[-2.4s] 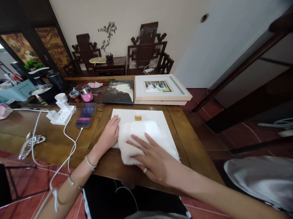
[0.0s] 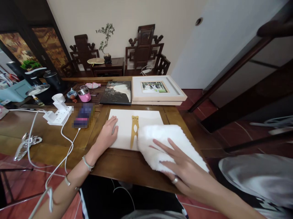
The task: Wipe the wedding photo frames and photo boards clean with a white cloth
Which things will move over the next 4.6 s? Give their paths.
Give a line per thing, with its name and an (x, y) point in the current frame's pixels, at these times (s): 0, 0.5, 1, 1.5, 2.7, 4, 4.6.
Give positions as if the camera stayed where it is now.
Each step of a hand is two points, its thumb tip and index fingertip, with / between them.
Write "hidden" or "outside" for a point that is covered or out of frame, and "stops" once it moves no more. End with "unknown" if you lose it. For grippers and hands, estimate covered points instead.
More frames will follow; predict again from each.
white fluffy cloth: (168, 148) (158, 112) (169, 144) (161, 132) (156, 117) (151, 119) (146, 128)
right hand: (164, 165)/(160, 169) (153, 120)/(147, 118) (165, 162)/(160, 164) (159, 145)/(153, 146) (150, 128)/(146, 126) (142, 131)/(135, 128) (143, 144)/(133, 143)

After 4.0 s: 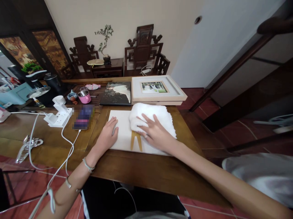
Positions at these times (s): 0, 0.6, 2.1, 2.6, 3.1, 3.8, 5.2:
white fluffy cloth: (152, 120) (146, 129) (139, 128) (140, 133) (135, 126) (136, 120) (160, 120)
left hand: (118, 128)/(120, 121) (118, 128)/(120, 121) (117, 128)/(120, 121) (117, 128)/(120, 121) (113, 121)/(117, 117) (117, 124)/(120, 118) (119, 127)/(120, 122)
right hand: (142, 132)/(135, 129) (144, 145)/(133, 144) (132, 148)/(125, 143) (139, 152)/(129, 149) (129, 145)/(122, 140) (132, 133)/(126, 131) (152, 130)/(148, 128)

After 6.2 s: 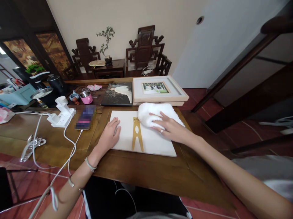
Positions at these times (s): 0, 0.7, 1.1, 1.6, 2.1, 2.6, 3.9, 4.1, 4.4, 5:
white fluffy cloth: (159, 118) (170, 151) (159, 121) (164, 130) (165, 140) (157, 112) (152, 125) (155, 146) (148, 128) (145, 135)
right hand: (154, 127)/(148, 127) (168, 173)/(166, 178) (154, 131)/(149, 131) (159, 146)/(154, 146) (164, 156)/(158, 158) (151, 120)/(146, 119) (143, 140)/(137, 137) (151, 166)/(139, 164) (143, 142)/(135, 140) (140, 154)/(130, 151)

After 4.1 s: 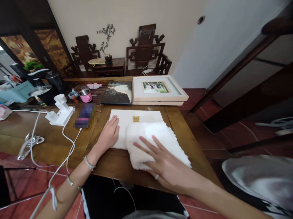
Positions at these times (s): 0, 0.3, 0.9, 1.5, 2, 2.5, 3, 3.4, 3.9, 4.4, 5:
white fluffy cloth: (154, 145) (148, 127) (144, 134) (141, 116) (143, 142) (144, 117) (131, 140) (140, 120) (126, 111) (162, 128) (159, 120)
right hand: (149, 164)/(138, 163) (142, 141)/(134, 139) (139, 153)/(129, 150) (132, 126)/(127, 124) (134, 165)/(126, 160) (135, 127)/(130, 125) (126, 163)/(118, 160) (135, 133)/(130, 132) (116, 114)/(115, 116) (155, 140)/(151, 139) (153, 133)/(150, 132)

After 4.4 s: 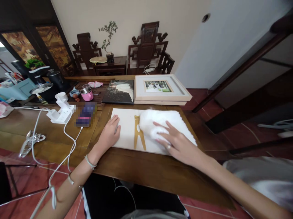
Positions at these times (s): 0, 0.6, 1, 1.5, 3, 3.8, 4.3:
white fluffy cloth: (165, 128) (162, 120) (163, 121) (168, 134) (163, 112) (159, 123) (149, 140)
right hand: (158, 139)/(153, 139) (155, 133)/(152, 131) (158, 134)/(152, 134) (169, 150)/(161, 151) (157, 120)/(153, 119) (153, 134)/(145, 132) (149, 160)/(134, 155)

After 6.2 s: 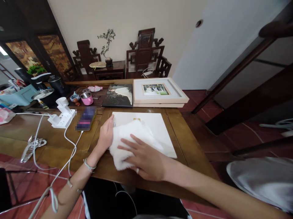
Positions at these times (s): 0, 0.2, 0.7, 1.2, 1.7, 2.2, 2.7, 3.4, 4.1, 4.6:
white fluffy cloth: (133, 143) (142, 136) (127, 112) (168, 132) (154, 120) (145, 143) (144, 117) (141, 140) (137, 137) (148, 114)
left hand: (111, 120)/(115, 116) (119, 126)/(122, 122) (119, 129)/(122, 122) (119, 130)/(122, 123) (119, 129)/(122, 123) (119, 130)/(122, 122) (119, 128)/(122, 122) (118, 127)/(121, 121) (115, 124)/(117, 118) (118, 128)/(120, 122)
right hand: (132, 166)/(121, 162) (144, 152)/(134, 153) (118, 116)/(116, 117) (163, 144)/(156, 143) (146, 129)/(140, 129) (141, 165)/(129, 162) (138, 126)/(132, 126) (140, 159)/(128, 155) (136, 153)/(127, 153) (138, 120)/(134, 118)

